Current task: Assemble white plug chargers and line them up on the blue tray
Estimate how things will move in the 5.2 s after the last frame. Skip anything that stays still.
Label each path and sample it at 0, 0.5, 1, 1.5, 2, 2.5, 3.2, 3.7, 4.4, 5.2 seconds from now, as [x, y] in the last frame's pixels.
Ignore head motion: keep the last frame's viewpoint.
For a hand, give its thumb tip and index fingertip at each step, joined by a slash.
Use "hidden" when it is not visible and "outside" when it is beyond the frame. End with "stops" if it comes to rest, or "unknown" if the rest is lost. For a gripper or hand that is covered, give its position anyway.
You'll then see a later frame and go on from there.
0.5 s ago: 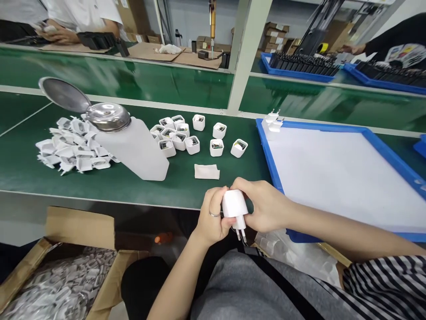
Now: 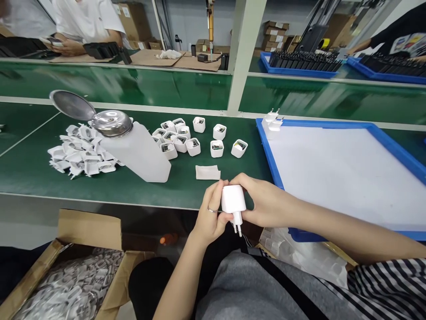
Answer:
white plug charger: [234, 202] [233, 203] [240, 206] [234, 194] [225, 194] [225, 196] [209, 191] [214, 190] [276, 135] [270, 131]
left hand: [232, 217]/[224, 180] [230, 213]/[225, 181] [235, 220]/[231, 186] [229, 190]/[230, 179] [226, 189]/[233, 178] [238, 198]/[229, 178] [202, 176]/[224, 177] [203, 178]/[223, 174] [225, 189]/[229, 182] [229, 196]/[231, 190]
right hand: [235, 211]/[231, 193] [236, 209]/[232, 193] [236, 215]/[244, 200] [234, 209]/[235, 190] [237, 183]/[228, 212] [242, 177]/[226, 214] [237, 218]/[233, 230] [235, 202]/[237, 205] [274, 142]/[278, 131] [240, 134]/[244, 137]

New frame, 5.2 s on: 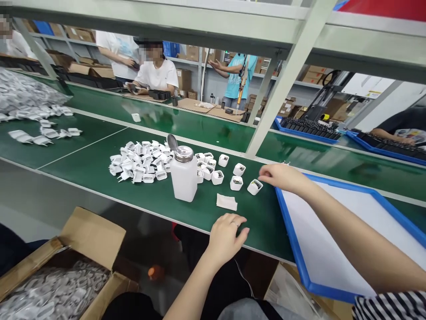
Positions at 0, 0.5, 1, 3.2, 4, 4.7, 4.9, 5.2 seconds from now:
white dispenser bottle with metal lid: [184, 177] [184, 177] [184, 177] hidden [259, 152] stops
small white cloth: [227, 202] [227, 202] [227, 202] [228, 205] [223, 194] [204, 132] [203, 136] [196, 131]
white charger body shell: [136, 117] [136, 117] [136, 117] [136, 117] [136, 117] [199, 135] [203, 139] [198, 137]
left hand: [246, 228]/[248, 222] [248, 235]/[247, 226] [223, 225]/[224, 218] [241, 232]/[235, 206] [198, 198]/[195, 190] [194, 203]/[195, 191] [196, 203]/[196, 191] [192, 200]/[192, 189]
right hand: [260, 176]/[263, 179] [226, 166]/[227, 163] [224, 163]/[225, 152] unknown

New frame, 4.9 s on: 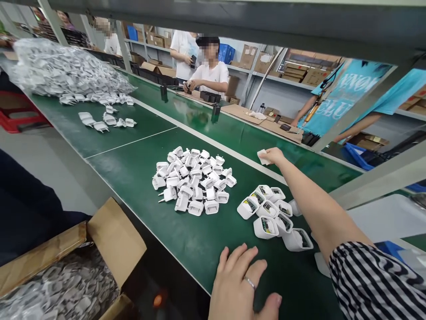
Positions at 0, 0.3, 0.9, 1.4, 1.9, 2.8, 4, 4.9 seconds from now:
small white cloth: [264, 156] [278, 157] [350, 265] [338, 307] stops
white charger body shell: [264, 160] [287, 169] [278, 277] [275, 272] [275, 272] [275, 271] [266, 260] [273, 260]
white two-pin plug cap: hidden hidden hidden hidden hidden [344, 301] [286, 274] [329, 275]
left hand: [267, 289]/[268, 263] [264, 285]/[262, 256] [275, 289]/[260, 254] [219, 248]/[224, 228] [196, 214]/[194, 209] [302, 295]/[280, 255] [291, 293]/[279, 257] [288, 290]/[278, 257]
right hand: [259, 156]/[261, 156] [275, 167]/[277, 171] [349, 287]/[357, 300] [352, 315]/[330, 292] outside [343, 313]/[322, 281] [291, 277]/[278, 270] [334, 292]/[313, 263]

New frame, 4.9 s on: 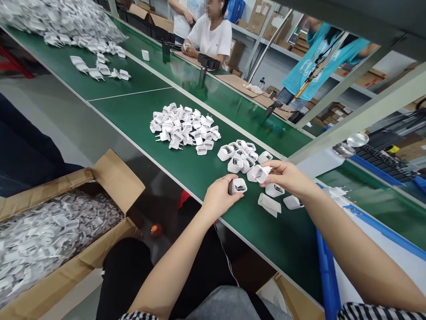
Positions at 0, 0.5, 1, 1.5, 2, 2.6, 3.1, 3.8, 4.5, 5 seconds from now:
white charger body shell: [238, 187] [234, 188] [235, 188] [235, 187] [237, 188] [235, 186] [354, 229] [343, 227] stops
white two-pin plug cap: [260, 174] [241, 184] [239, 185] [239, 186] [239, 185] [240, 183] [366, 232] [355, 229] stops
left hand: [240, 193]/[238, 178] [240, 192]/[239, 178] [241, 193]/[238, 175] [240, 194]/[237, 173] [240, 194]/[236, 172] [239, 195]/[231, 164] [239, 193]/[235, 172] [237, 190]/[238, 180] stops
right hand: [259, 179]/[255, 172] [246, 184]/[244, 184] [246, 185]/[245, 186] [255, 184]/[246, 189] [249, 183]/[248, 189] [242, 194]/[235, 182] [355, 236]/[350, 224] [355, 229]/[348, 225] unknown

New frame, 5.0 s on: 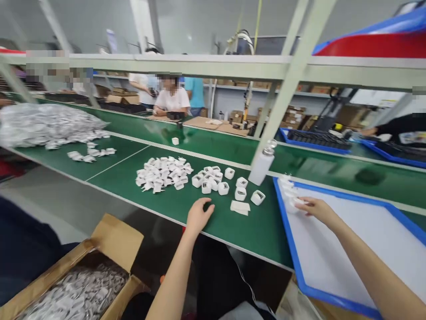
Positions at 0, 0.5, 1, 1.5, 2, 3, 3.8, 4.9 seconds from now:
white charger body shell: [293, 205] [265, 222] [263, 223] [263, 224] [264, 223] [294, 205] stops
white two-pin plug cap: [298, 204] [270, 218] [268, 220] [268, 221] [269, 220] [301, 204] [297, 201] [297, 201]
left hand: [211, 204]/[211, 199] [212, 203]/[211, 199] [212, 203]/[212, 200] [211, 203]/[211, 199] [211, 202]/[211, 199] [211, 203]/[211, 200] [211, 204]/[212, 200] [172, 193]/[170, 186]
right hand: [294, 199]/[291, 201] [269, 220]/[266, 216] [268, 222]/[272, 224] [269, 221]/[270, 222] [269, 227]/[265, 217] [301, 208]/[298, 201] [288, 199]/[297, 185] [200, 192]/[197, 188]

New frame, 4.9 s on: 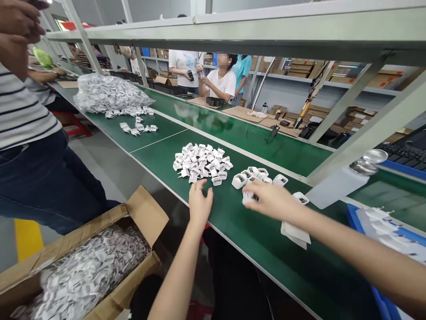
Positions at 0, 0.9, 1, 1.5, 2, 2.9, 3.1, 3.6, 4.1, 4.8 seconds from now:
white charger body shell: [249, 197] [249, 231] [246, 226] [241, 221] stops
white two-pin plug cap: hidden [258, 206] [264, 207] [247, 216] [243, 219] stops
left hand: [211, 189]/[209, 180] [253, 222]/[243, 203] [256, 234]/[238, 204] [245, 227]/[240, 210] [244, 228]/[241, 211] stops
right hand: [248, 199]/[243, 192] [264, 213]/[257, 203] [269, 210]/[260, 202] [249, 216]/[243, 211] [247, 219]/[239, 213] [246, 218]/[240, 214] [249, 221]/[240, 214] [246, 215]/[243, 214] [246, 216]/[242, 216] [248, 215]/[243, 218]

